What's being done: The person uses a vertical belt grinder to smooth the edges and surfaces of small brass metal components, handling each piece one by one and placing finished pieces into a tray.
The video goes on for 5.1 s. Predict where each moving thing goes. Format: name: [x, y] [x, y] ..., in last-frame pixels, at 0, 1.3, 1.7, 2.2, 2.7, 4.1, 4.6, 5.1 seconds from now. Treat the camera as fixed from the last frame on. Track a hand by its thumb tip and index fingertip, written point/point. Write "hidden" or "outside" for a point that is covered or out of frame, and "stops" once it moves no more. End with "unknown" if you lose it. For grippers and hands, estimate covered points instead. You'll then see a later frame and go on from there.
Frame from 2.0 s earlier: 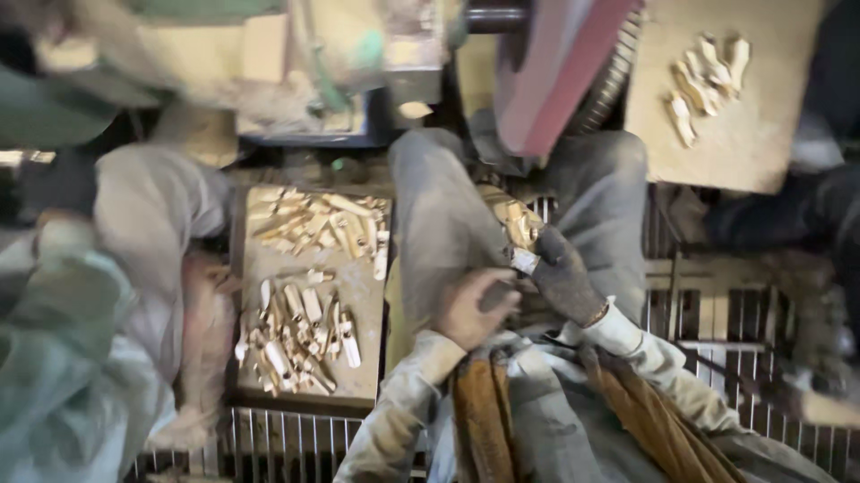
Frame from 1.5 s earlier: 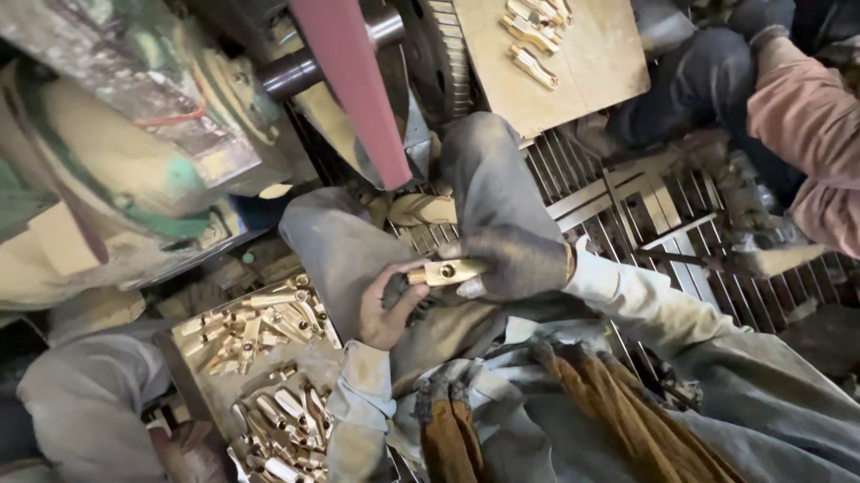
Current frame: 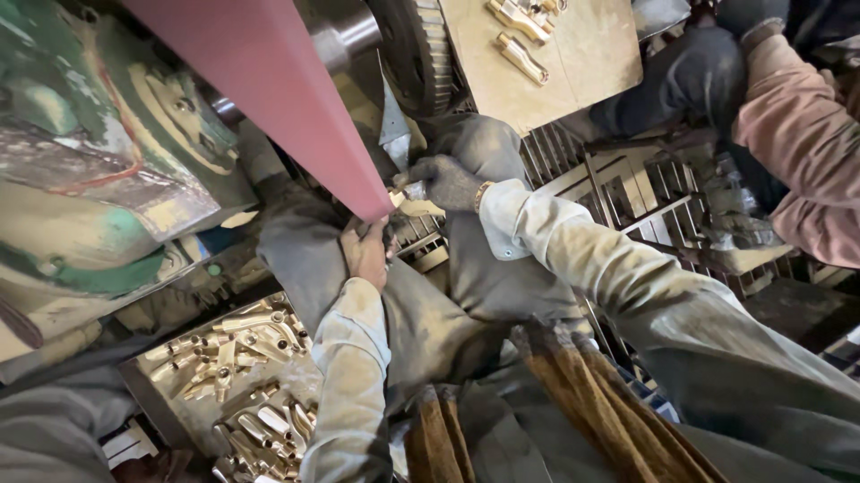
brass handle piece: [395, 200] [387, 219] [388, 221] [381, 224] [388, 226] [385, 236] [409, 351] [401, 335]
left hand: [384, 216]/[383, 207] [369, 231]/[358, 226] [370, 228]/[359, 223] [366, 240]/[355, 234] [370, 233]/[362, 233] [366, 252]/[357, 239] [384, 365]/[372, 345] [361, 356]/[350, 333]
right hand: [405, 197]/[398, 184] [409, 222]/[399, 201] [404, 217]/[399, 206] [407, 222]/[391, 209] [401, 213]/[391, 205] [421, 240]/[402, 229] [449, 357]/[447, 332] [443, 341]/[450, 311]

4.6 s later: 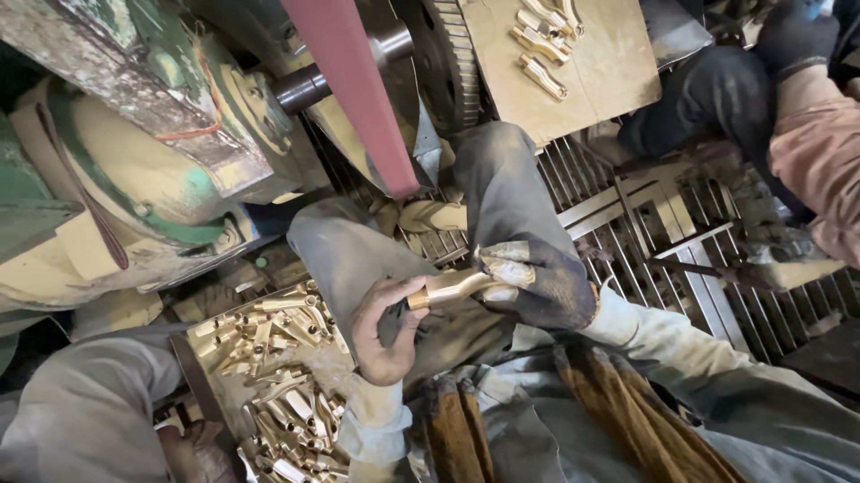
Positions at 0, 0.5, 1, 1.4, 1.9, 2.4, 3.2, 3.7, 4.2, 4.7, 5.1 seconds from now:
brass handle piece: [450, 287] [442, 278] [439, 271] [445, 268] [444, 226] [426, 192] [436, 195] [447, 207] [399, 211] [404, 199] [406, 200]
left hand: [425, 304]/[416, 281] [404, 297]/[395, 277] [402, 291]/[392, 274] [410, 289]/[403, 272] [412, 253]/[403, 241] [408, 208]/[407, 203] [418, 201]/[418, 196] [412, 216]/[424, 213] [373, 224]/[375, 215] [382, 205]/[380, 203] [396, 203]/[389, 204]
right hand: [486, 297]/[487, 263] [479, 287]/[490, 250] [482, 272]/[481, 240] [487, 246]/[470, 252] [474, 226]/[463, 200] [451, 171]/[446, 168] [455, 180]/[460, 169] [469, 209]/[474, 188] [434, 203]/[430, 188] [429, 174]/[423, 172] [426, 172]/[417, 173]

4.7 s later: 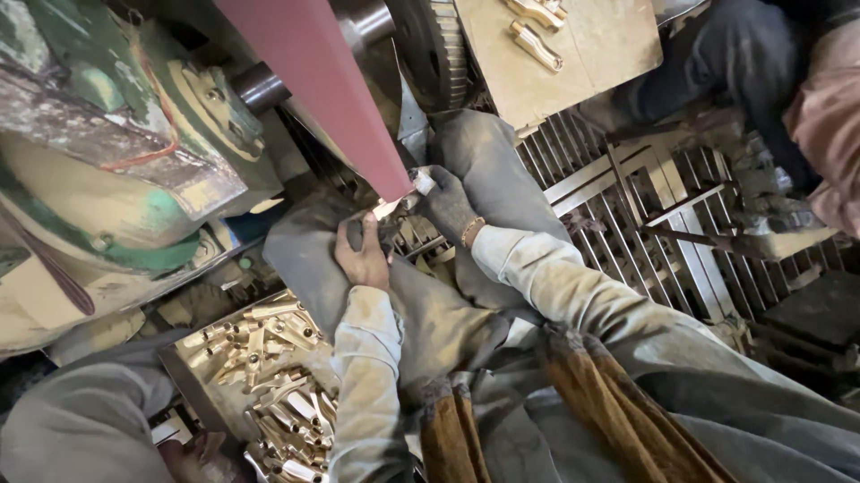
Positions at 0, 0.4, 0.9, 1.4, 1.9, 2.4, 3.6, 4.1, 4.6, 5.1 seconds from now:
brass handle piece: [391, 205] [395, 205] [398, 207] [437, 288] [449, 294] [419, 237] [419, 195] [424, 251] [369, 238] [378, 209]
left hand: [369, 215]/[367, 213] [382, 213]/[375, 214] [395, 216]/[382, 217] [390, 317]/[384, 296] [426, 295]/[439, 285] [395, 266]/[384, 247] [375, 198]/[390, 201] [379, 250]/[399, 247] [349, 257]/[338, 245] [370, 218]/[356, 219]
right hand: [416, 177]/[410, 174] [413, 174]/[403, 175] [398, 179]/[391, 183] [475, 261]/[460, 248] [447, 305]/[429, 285] [440, 240]/[426, 216] [422, 194]/[422, 180] [440, 251]/[446, 218] [393, 232]/[379, 222] [400, 195]/[388, 195]

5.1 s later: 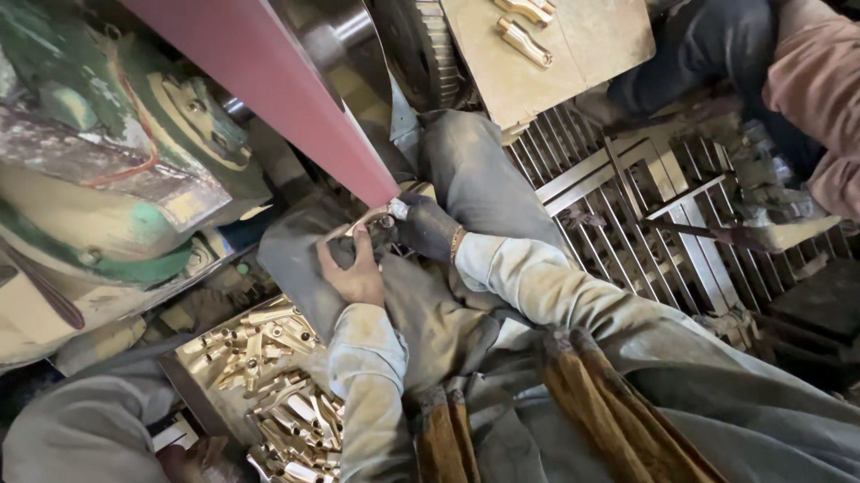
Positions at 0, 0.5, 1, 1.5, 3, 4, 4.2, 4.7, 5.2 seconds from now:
brass handle piece: [368, 219] [378, 218] [421, 281] [502, 152] [543, 7] stops
brass handle piece: hidden hidden hidden hidden hidden [448, 295] [449, 279] [407, 219] [402, 203]
left hand: [361, 228]/[348, 229] [378, 220]/[362, 225] [401, 318]/[378, 300] [347, 325]/[337, 312] [279, 386]/[274, 395] [404, 333]/[390, 314] [414, 321]/[395, 290] [389, 240]/[384, 225] [386, 215]/[386, 210]
right hand: [392, 203]/[380, 203] [389, 209]/[377, 214] [451, 274]/[433, 252] [523, 136]/[506, 130] [501, 178]/[492, 167] [485, 282]/[474, 256] [487, 269]/[470, 249] [437, 213]/[420, 196] [430, 188]/[419, 181]

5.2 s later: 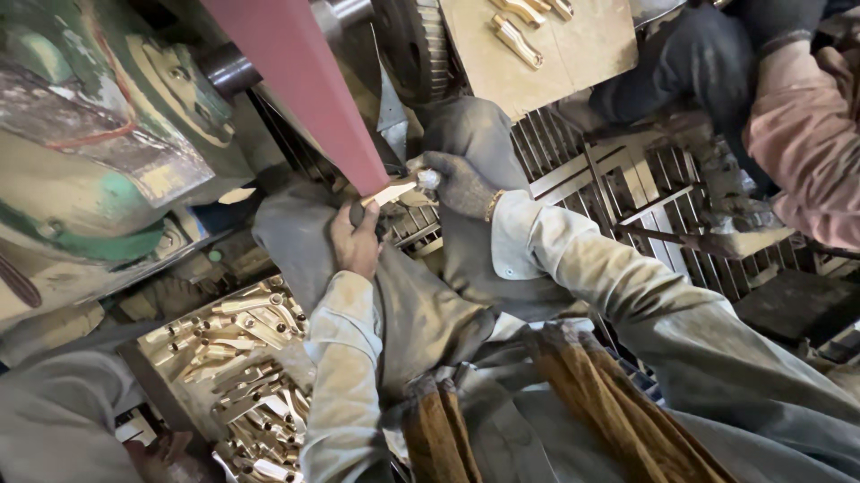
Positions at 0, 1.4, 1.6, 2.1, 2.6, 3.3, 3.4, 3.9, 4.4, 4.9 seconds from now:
brass handle piece: [391, 193] [392, 192] [399, 195] [393, 205] [417, 216] [395, 181] [396, 182] [384, 192] [440, 257] [389, 187]
left hand: [374, 204]/[374, 199] [374, 208]/[378, 204] [379, 213]/[377, 202] [373, 221]/[377, 216] [390, 238]/[389, 229] [380, 197]/[372, 186] [379, 201]/[373, 190] [374, 205]/[375, 199] [404, 291]/[393, 269] [369, 206]/[371, 199]
right hand: [420, 179]/[409, 171] [419, 194]/[412, 187] [424, 196]/[417, 172] [436, 184]/[426, 176] [443, 214]/[426, 196] [414, 174]/[406, 166] [416, 175]/[403, 166] [411, 189]/[404, 178] [467, 253]/[454, 223] [415, 159]/[408, 162]

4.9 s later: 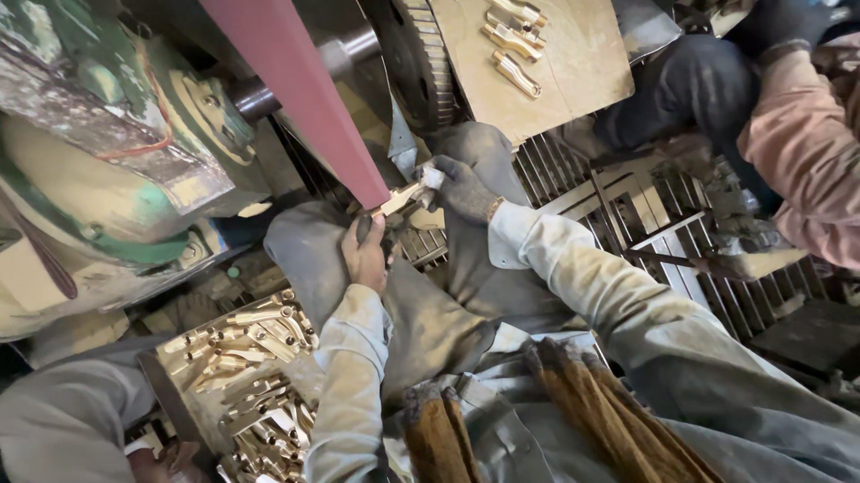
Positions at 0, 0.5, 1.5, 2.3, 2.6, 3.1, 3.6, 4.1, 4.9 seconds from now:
brass handle piece: [399, 200] [406, 201] [414, 259] [381, 211] [381, 213] [381, 216] [391, 251] [462, 327] [398, 227]
left hand: [379, 218]/[382, 211] [385, 210]/[388, 206] [379, 281]/[374, 265] [363, 217]/[357, 218] [372, 216]/[361, 222] [386, 214]/[375, 217] [401, 264]/[386, 262] [395, 312]/[414, 303] [374, 252]/[369, 239]
right hand: [424, 174]/[417, 176] [426, 182]/[423, 177] [458, 242]/[440, 225] [403, 184]/[396, 185] [395, 184]/[388, 188] [384, 188]/[379, 196] [409, 223]/[398, 238] [445, 336]/[410, 289] [423, 224]/[406, 207]

